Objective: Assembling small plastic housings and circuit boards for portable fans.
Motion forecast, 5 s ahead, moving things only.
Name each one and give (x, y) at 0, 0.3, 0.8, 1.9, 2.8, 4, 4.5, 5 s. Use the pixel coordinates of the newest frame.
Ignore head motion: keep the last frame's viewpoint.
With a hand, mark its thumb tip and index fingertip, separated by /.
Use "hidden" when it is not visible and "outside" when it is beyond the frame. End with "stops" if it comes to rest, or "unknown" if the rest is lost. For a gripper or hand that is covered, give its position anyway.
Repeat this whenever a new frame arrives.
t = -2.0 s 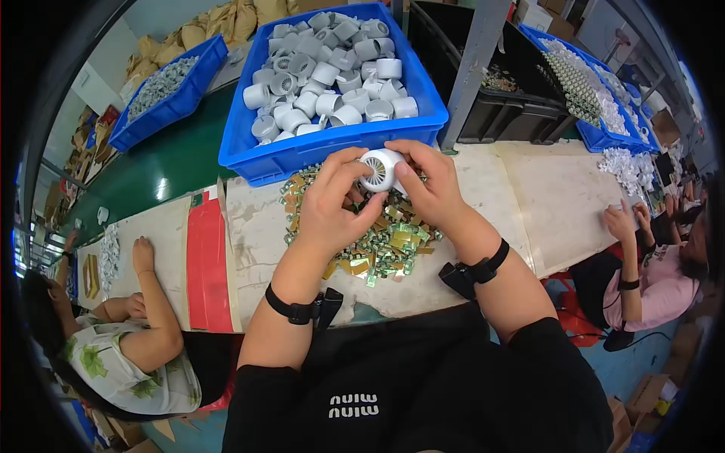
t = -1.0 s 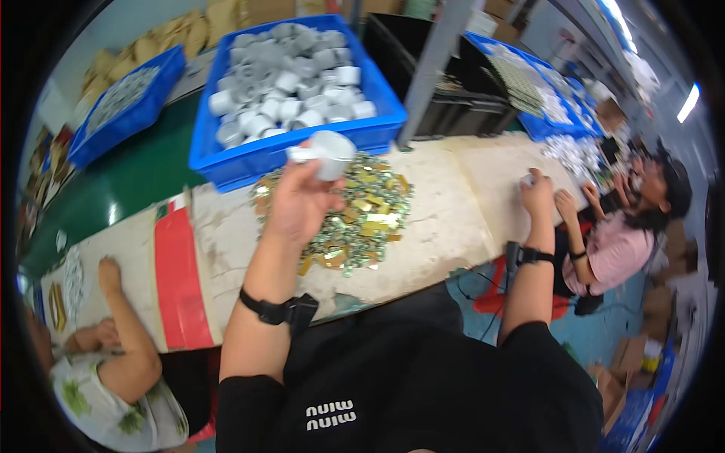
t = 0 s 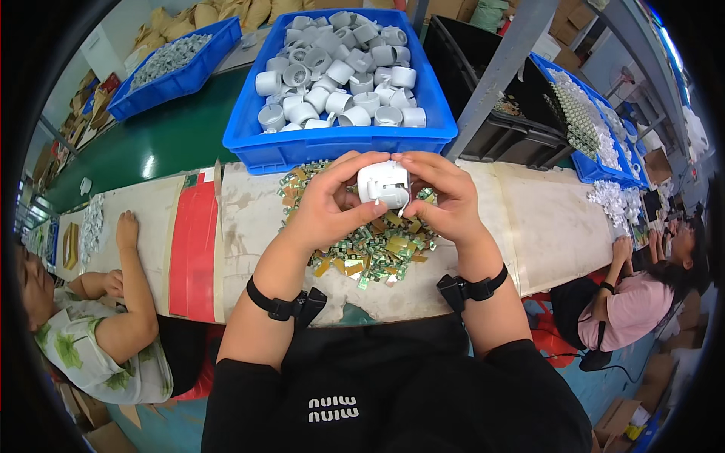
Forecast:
white plastic fan housing: (383, 185) (381, 199) (376, 223) (364, 203) hidden (288, 203) (170, 233) (132, 238)
left hand: (384, 207)/(390, 158) (385, 222)/(390, 160) (345, 181)/(376, 187) (382, 193)/(383, 191) (384, 200)/(385, 194) (299, 178)/(297, 173) (215, 232)/(193, 208) (275, 124)/(273, 123)
right hand: (397, 212)/(397, 164) (407, 220)/(401, 161) (377, 211)/(367, 173) (403, 181)/(407, 181) (395, 188)/(405, 192) (422, 157)/(411, 164) (409, 170)/(401, 181) (389, 179)/(395, 191)

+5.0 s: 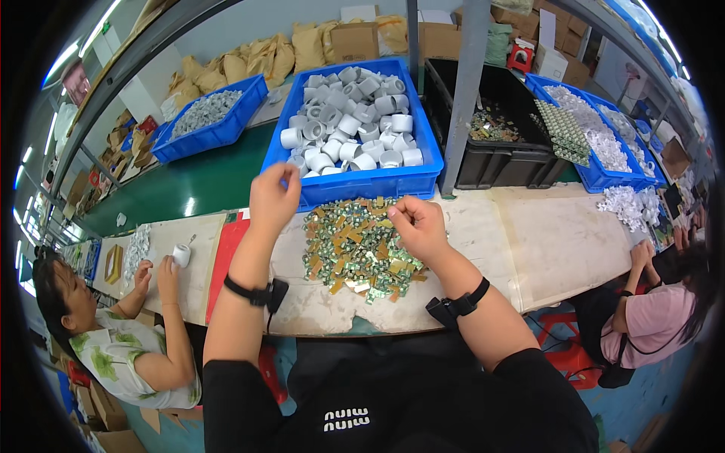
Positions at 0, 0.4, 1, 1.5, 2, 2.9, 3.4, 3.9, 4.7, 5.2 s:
white plastic fan housing: hidden (323, 160) (376, 206) (396, 208) (400, 205) (392, 208) (392, 208) (399, 196) (392, 197) (407, 185)
left hand: (295, 173)/(294, 172) (331, 166)/(318, 157) (393, 225)/(367, 186) (388, 230)/(372, 194) (383, 221)/(377, 201) (371, 206)/(367, 195) (370, 204)/(368, 197) (389, 222)/(388, 195) (383, 216)/(382, 206) (384, 220)/(384, 200)
right hand: (387, 212)/(394, 221) (388, 219)/(397, 223) (394, 209)/(394, 186) (410, 205)/(393, 191) (411, 199)/(396, 186) (392, 209)/(393, 190) (385, 207)/(386, 207) (394, 195)/(395, 193) (391, 209)/(400, 190) (404, 195)/(417, 176)

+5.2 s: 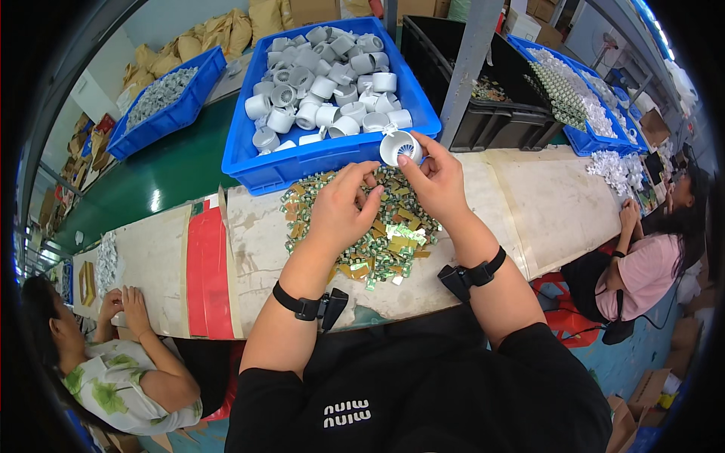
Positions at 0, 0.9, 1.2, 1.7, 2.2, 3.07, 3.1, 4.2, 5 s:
left hand: (378, 191)/(377, 169) (384, 195)/(381, 174) (383, 196)/(382, 172) (389, 202)/(385, 160) stops
right hand: (399, 161)/(410, 139) (396, 171)/(407, 134) (398, 169)/(409, 133) (395, 176)/(403, 135) stops

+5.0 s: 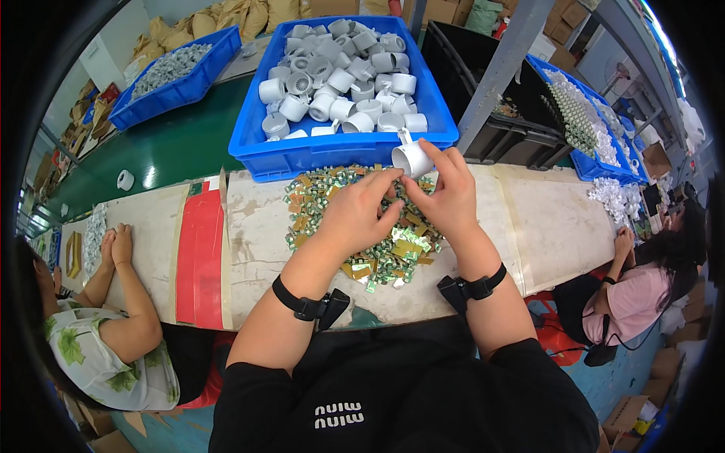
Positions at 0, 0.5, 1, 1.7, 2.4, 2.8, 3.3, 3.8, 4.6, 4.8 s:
white plastic fan housing: (412, 159) (412, 158) (410, 158) (420, 160) (405, 176) (403, 180) (406, 175) (405, 173) (410, 184) (412, 182)
left hand: (397, 207)/(400, 174) (397, 207)/(401, 174) (395, 206)/(400, 175) (374, 175)/(370, 157) (378, 168)/(379, 164) (377, 168)/(377, 168) (370, 165)/(374, 167) (303, 143)/(312, 151) (384, 187)/(384, 155) (382, 187)/(384, 161)
right hand: (409, 182)/(423, 142) (408, 183)/(422, 144) (407, 182)/(419, 143) (420, 172)/(430, 142) (414, 192)/(413, 151) (413, 194)/(409, 154) (425, 172)/(401, 164) (427, 169)/(402, 163) (427, 179)/(399, 160) (425, 179)/(407, 155)

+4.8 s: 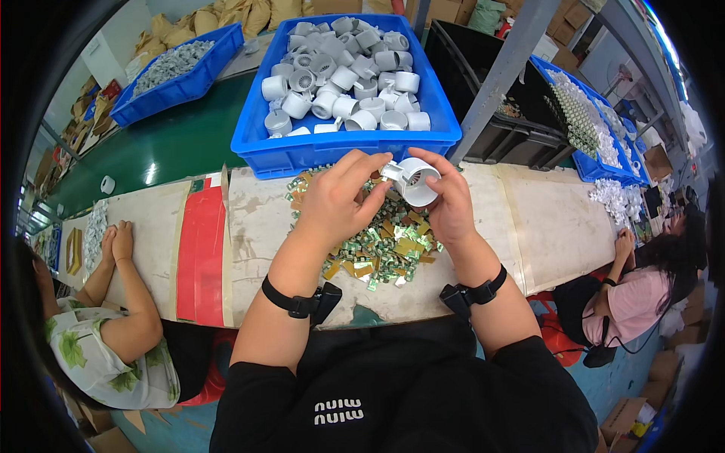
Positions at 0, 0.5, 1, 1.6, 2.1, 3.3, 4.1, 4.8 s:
white plastic fan housing: (416, 181) (415, 160) (411, 170) (409, 182) (422, 161) (418, 161) stops
left hand: (386, 186)/(388, 159) (389, 186)/(380, 164) (382, 174)/(377, 159) (379, 172)/(372, 171) (374, 179)/(369, 153) (378, 182)/(380, 153) (382, 186)/(382, 162) (382, 188)/(384, 162)
right hand: (429, 179)/(410, 154) (433, 181)/(430, 135) (414, 176)/(409, 161) (403, 193)/(395, 175) (413, 167)/(425, 165) (408, 172)/(424, 171) (397, 187)/(420, 181) (398, 184)/(424, 181)

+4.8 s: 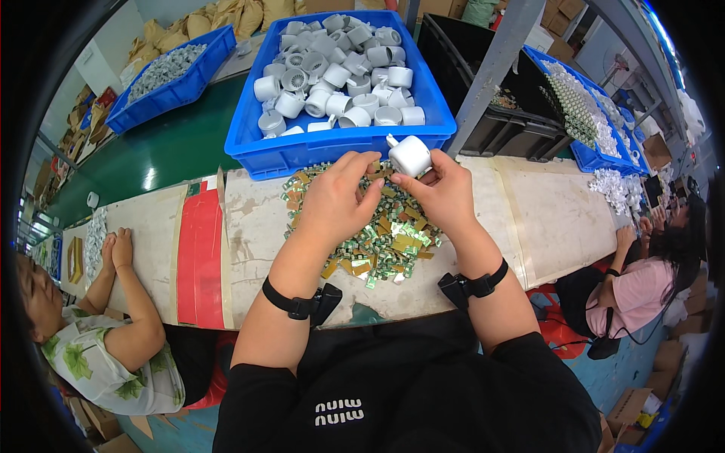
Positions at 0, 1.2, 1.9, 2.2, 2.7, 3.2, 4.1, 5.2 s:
white plastic fan housing: (409, 156) (403, 169) (394, 175) (396, 166) (408, 171) (404, 171) (397, 173) (395, 170)
left hand: (377, 184)/(377, 157) (378, 221)/(381, 218) (423, 259)/(437, 237) (440, 251)/(453, 227) (384, 247)/(392, 216) (378, 250)/(384, 213) (346, 261)/(348, 218) (317, 277)/(315, 227)
right hand: (393, 179)/(420, 176) (390, 186)/(408, 169) (379, 197)/(410, 182) (383, 188)/(407, 166) (393, 187)/(410, 165) (394, 185)/(409, 168) (385, 190)/(404, 172) (380, 187)/(403, 170)

